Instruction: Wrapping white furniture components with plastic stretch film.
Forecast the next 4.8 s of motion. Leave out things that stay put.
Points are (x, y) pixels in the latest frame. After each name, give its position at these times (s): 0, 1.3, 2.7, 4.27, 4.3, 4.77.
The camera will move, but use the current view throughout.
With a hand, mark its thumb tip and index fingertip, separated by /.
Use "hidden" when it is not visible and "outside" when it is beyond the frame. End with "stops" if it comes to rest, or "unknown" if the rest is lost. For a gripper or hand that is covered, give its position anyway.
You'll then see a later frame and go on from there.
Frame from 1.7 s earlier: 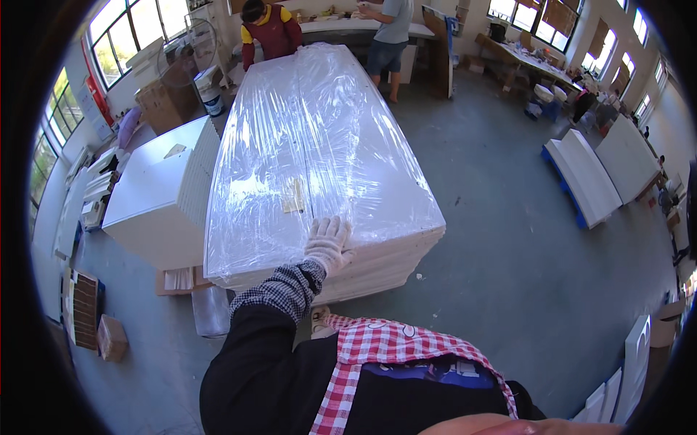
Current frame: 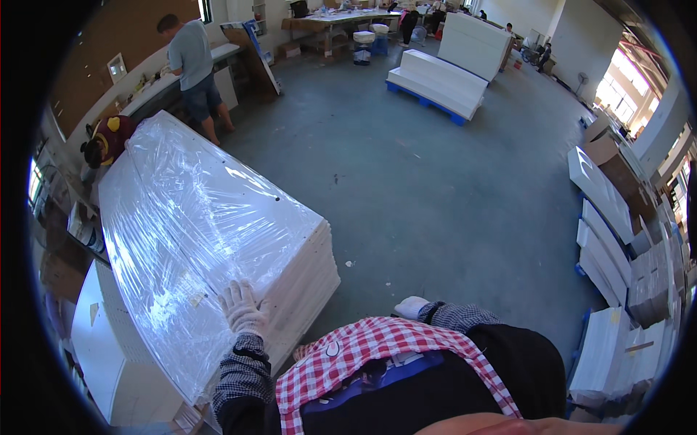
left hand: (265, 303)/(240, 281) (266, 300)/(241, 280) (197, 363)/(180, 363) outside outside outside
right hand: (397, 309)/(400, 311) (401, 316)/(402, 314) (233, 310)/(223, 287) (191, 361)/(180, 340) stops

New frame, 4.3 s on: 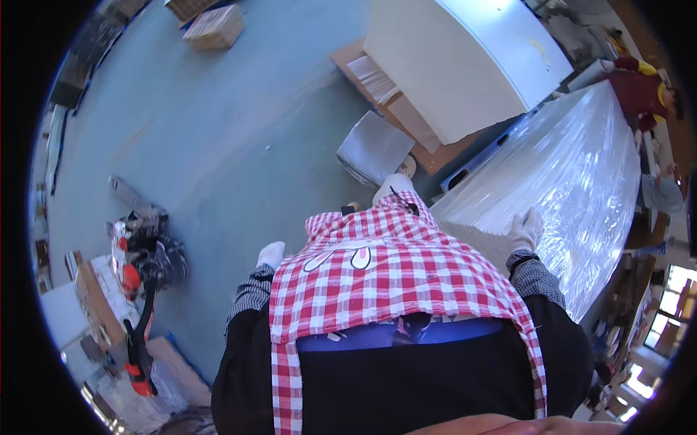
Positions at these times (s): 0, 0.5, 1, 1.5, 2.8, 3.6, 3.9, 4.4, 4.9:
left hand: (280, 250)/(280, 252) (283, 254)/(279, 253) (288, 252)/(288, 252) (295, 249)/(290, 248) (304, 230)/(302, 231) (322, 105)/(318, 106) (353, 28)/(353, 27) (503, 34)/(501, 29) (619, 118)/(642, 117)
right hand: (517, 217)/(533, 210) (518, 216)/(535, 208) (515, 229)/(532, 218) (520, 224)/(537, 217) (512, 197)/(522, 187) (504, 113)/(502, 121) (527, 157)/(520, 167) (559, 170)/(553, 170) (568, 197)/(578, 194)

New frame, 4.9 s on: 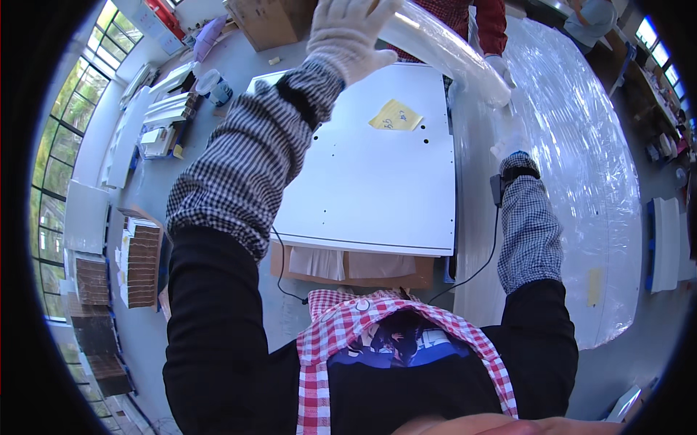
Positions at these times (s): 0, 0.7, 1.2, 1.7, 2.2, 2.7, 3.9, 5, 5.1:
clear stretch film roll: (446, 52) (433, 83) (455, 94) (416, 239) (440, 322) (448, 343) (356, 321) (306, 308) (312, 319)
left hand: (388, 46)/outside (383, 57)/(382, 47) (409, 97)/(395, 99) (426, 308)/(413, 298) (445, 389)/(443, 378) (447, 406)/(446, 403) (336, 358)/(334, 358) (295, 288)/(295, 289) (292, 313)/(288, 305)
right hand: (493, 135)/(496, 117) (467, 115)/(466, 117) (497, 120)/(494, 132) (472, 265)/(479, 266) (466, 336)/(473, 332) (451, 364)/(456, 362) (359, 357)/(361, 354) (331, 294)/(340, 288) (317, 292)/(328, 287)

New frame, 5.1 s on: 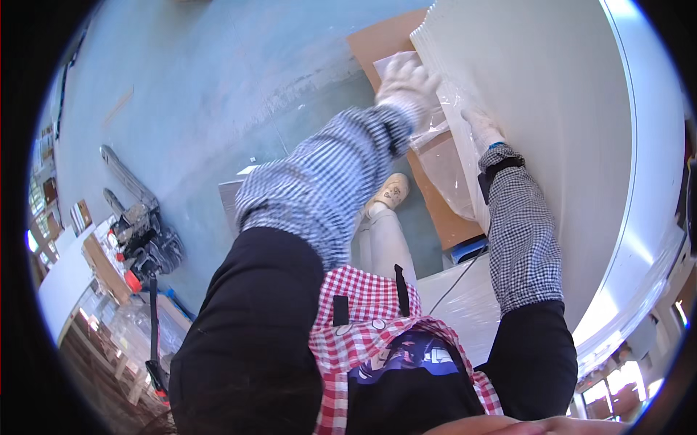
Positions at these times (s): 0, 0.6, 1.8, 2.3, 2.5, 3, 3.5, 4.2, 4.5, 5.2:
clear stretch film roll: (457, 152) (476, 166) (500, 173) (499, 165) (498, 164) (496, 160) (496, 162) (498, 165) (497, 179) (368, 21)
left hand: (428, 96)/(434, 80) (266, 259)/(261, 256) (276, 279)/(273, 274) (280, 281)/(277, 278) (282, 282)/(279, 278) (282, 281)/(280, 279) (277, 279)/(277, 280) (313, 213)/(313, 205) (393, 170)/(403, 158) (457, 199)/(475, 181)
right hand: (466, 115)/(469, 120) (481, 113)/(490, 123) (506, 113)/(511, 118) (501, 109)/(508, 115) (499, 108)/(506, 115) (496, 104)/(503, 110) (496, 105)/(501, 113) (497, 108)/(503, 116) (498, 109)/(498, 112) (494, 149)/(495, 160)

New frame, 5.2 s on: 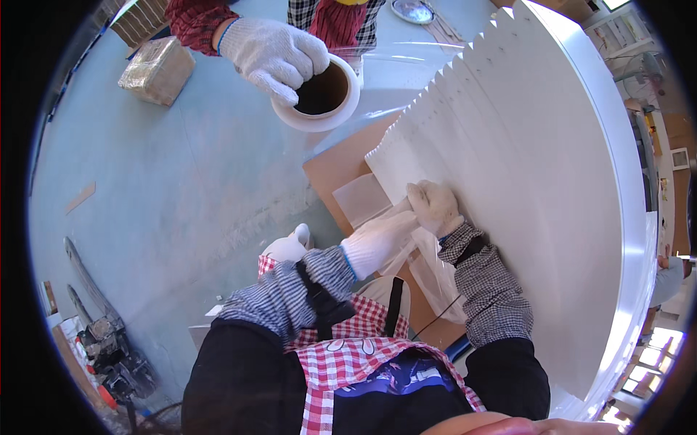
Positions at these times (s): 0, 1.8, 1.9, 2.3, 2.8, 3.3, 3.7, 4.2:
white knit work glove: (383, 236) (395, 229) stops
left hand: (404, 239)/(412, 222) (468, 53)/(463, 48) (468, 53)/(463, 49) (465, 57)/(457, 53) (467, 59)/(454, 60) (469, 64)/(457, 59) (455, 56)/(451, 57) (470, 60)/(468, 63)
right hand: (415, 188)/(420, 201) (396, 206)/(407, 205) (396, 206)/(408, 205) (397, 206)/(408, 206) stops

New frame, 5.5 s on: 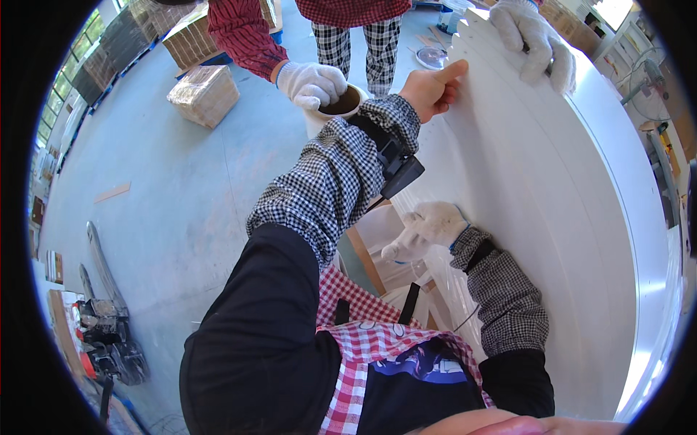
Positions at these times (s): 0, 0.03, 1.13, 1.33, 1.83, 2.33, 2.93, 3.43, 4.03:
white knit work glove: (406, 241) (406, 242) (405, 238) (404, 237) (386, 214) (385, 211) (365, 214) (347, 237) (377, 249)
left hand: (465, 64)/(455, 85) (465, 63)/(454, 85) (410, 308)/(513, 290) outside outside (326, 216)/(340, 216) (322, 209)/(334, 204) (334, 237)/(346, 244) (379, 288)/(377, 279)
right hand: (405, 217)/(417, 220) (405, 217)/(417, 220) (407, 217)/(417, 223) (407, 213)/(413, 212) (405, 183)/(402, 194) (420, 168)/(409, 183) (422, 174)/(427, 172) (337, 267)/(355, 263) (396, 236)/(395, 242)

